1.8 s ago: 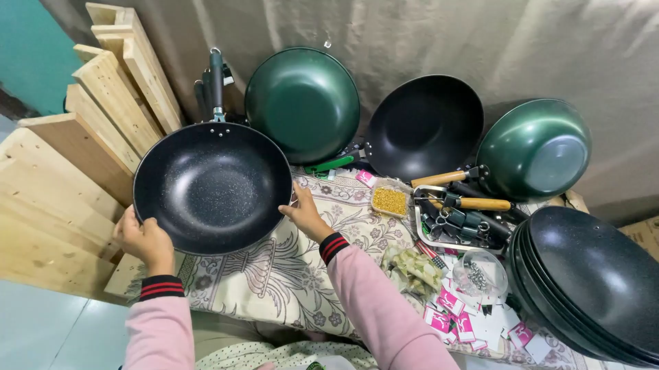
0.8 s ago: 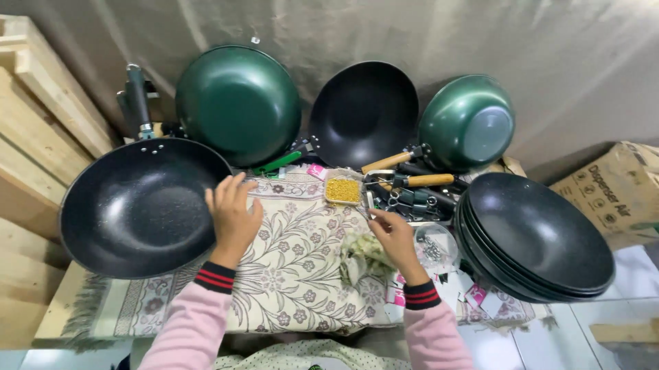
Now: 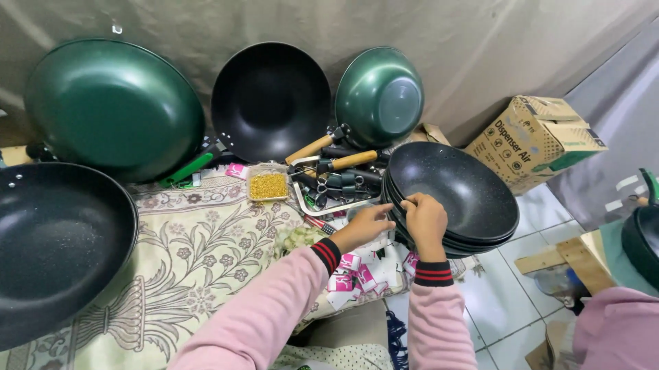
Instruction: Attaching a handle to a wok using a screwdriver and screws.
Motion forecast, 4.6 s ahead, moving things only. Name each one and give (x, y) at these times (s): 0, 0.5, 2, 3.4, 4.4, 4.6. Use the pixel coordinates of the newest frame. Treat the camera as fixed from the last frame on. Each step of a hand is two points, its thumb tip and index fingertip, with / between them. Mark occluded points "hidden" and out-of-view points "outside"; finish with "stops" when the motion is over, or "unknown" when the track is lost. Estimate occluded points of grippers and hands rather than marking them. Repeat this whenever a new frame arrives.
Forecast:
wok with green outside and black inside: (453, 191) (454, 187) (238, 238) (226, 253) stops
dark wok handle with metal bracket and hanging loop: hidden hidden hidden hidden (325, 189) (311, 185)
left hand: (395, 223)/(392, 205) (405, 172)/(406, 186) (162, 259)/(159, 237) (234, 205)/(212, 180) (308, 200)/(316, 180) (301, 199)/(290, 181)
right hand: (404, 204)/(409, 204) (426, 178)/(432, 181) (311, 234)/(314, 194) (305, 235)/(312, 241) (331, 192)/(332, 192) (313, 190)/(316, 187)

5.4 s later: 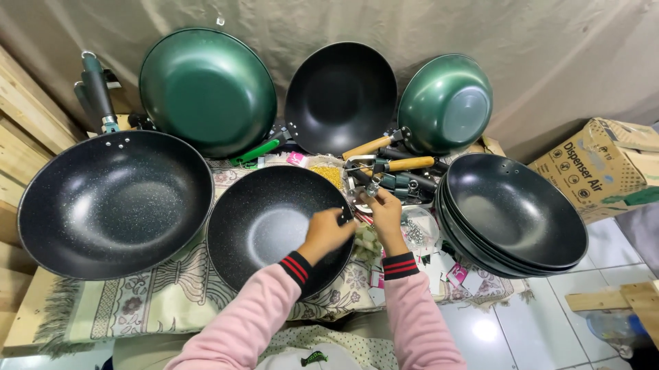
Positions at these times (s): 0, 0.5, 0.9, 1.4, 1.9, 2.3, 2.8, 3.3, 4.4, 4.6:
wok with green outside and black inside: (280, 231) (285, 228) (312, 234) (287, 230) (277, 231) (277, 232) (277, 231) (279, 230) (282, 207) (281, 206)
dark wok handle with metal bracket and hanging loop: (370, 190) (375, 186) (366, 160) (343, 167) (302, 196) (298, 197) (297, 197) (297, 199) (276, 186) (274, 184)
left hand: (360, 224)/(344, 217) (353, 241)/(352, 220) (331, 225)/(341, 215) (291, 198)/(290, 212) (275, 195)/(275, 212) (272, 197)/(273, 215) (284, 210)/(274, 214) (283, 212)/(273, 217) (271, 200)/(266, 208) (269, 197)/(266, 208)
right hand: (358, 195)/(361, 191) (366, 188)/(363, 188) (366, 155)/(361, 162) (338, 163)/(331, 168) (299, 192)/(301, 192) (295, 194)/(298, 192) (294, 196)/(296, 194) (307, 214)/(305, 187) (415, 216)/(417, 217) (409, 230)/(407, 222)

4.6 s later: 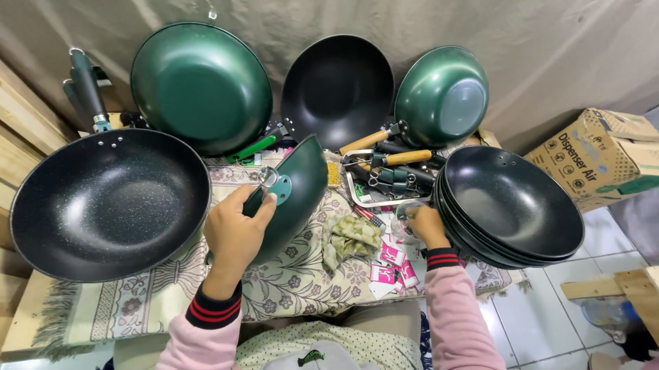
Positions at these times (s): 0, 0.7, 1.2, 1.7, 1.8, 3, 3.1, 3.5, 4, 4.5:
wok with green outside and black inside: (280, 203) (280, 209) (276, 224) (275, 224) (275, 225) (278, 231) (279, 231) (281, 222) (283, 204) (277, 200)
dark wok handle with metal bracket and hanging loop: (272, 182) (279, 188) (293, 208) (295, 211) (295, 211) (293, 211) (295, 212) (302, 216) (274, 198) (267, 193)
small silver screw: hidden (406, 217) (291, 172) (286, 204) (286, 204) (291, 199) hidden hidden hidden hidden
left hand: (267, 195)/(265, 206) (274, 199)/(269, 209) (291, 215)/(276, 227) (293, 214)/(275, 230) (293, 214)/(275, 230) (289, 216)/(275, 228) (290, 221)/(281, 233) (296, 224)/(290, 241) (282, 206)/(271, 226) (272, 197)/(266, 223)
right hand: (409, 223)/(407, 215) (412, 211)/(416, 214) (295, 173)/(290, 166) (295, 205)/(289, 212) (295, 206)/(290, 212) (304, 215)/(296, 209) (304, 220)/(294, 215) (306, 211)/(297, 200) (407, 208)/(404, 207) (398, 223)/(398, 220)

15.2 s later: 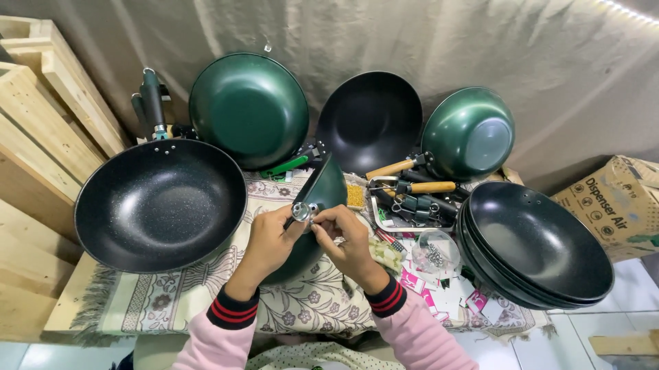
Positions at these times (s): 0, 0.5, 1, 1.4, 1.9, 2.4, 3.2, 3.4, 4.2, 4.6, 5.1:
wok with green outside and black inside: (309, 217) (309, 217) (315, 220) (317, 224) (319, 228) (318, 227) (316, 229) (317, 230) (310, 240) (310, 236) (310, 233)
dark wok handle with metal bracket and hanging loop: (303, 212) (304, 212) (308, 213) (309, 216) (314, 221) (313, 220) (315, 224) (316, 226) (323, 234) (323, 230) (312, 218)
small silver screw: hidden hidden hidden hidden hidden hidden (430, 239) (418, 217) (318, 223) (319, 219) (316, 203)
left hand: (307, 208)/(300, 235) (310, 211)/(300, 237) (313, 209)/(302, 234) (309, 212)/(305, 233) (313, 218)/(308, 233) (311, 217)/(306, 232) (314, 221)/(309, 234) (315, 222)/(310, 237) (316, 235)/(314, 245) (317, 233)/(314, 240) (306, 218)/(308, 230)
right hand: (313, 223)/(314, 217) (313, 224)/(314, 219) (342, 221)/(345, 211) (436, 237)/(436, 235) (436, 250)/(435, 250) (428, 246)/(433, 248) (437, 242)/(440, 236) (421, 221)/(421, 215) (319, 225)/(314, 225) (324, 224)/(319, 227) (327, 207)/(305, 197)

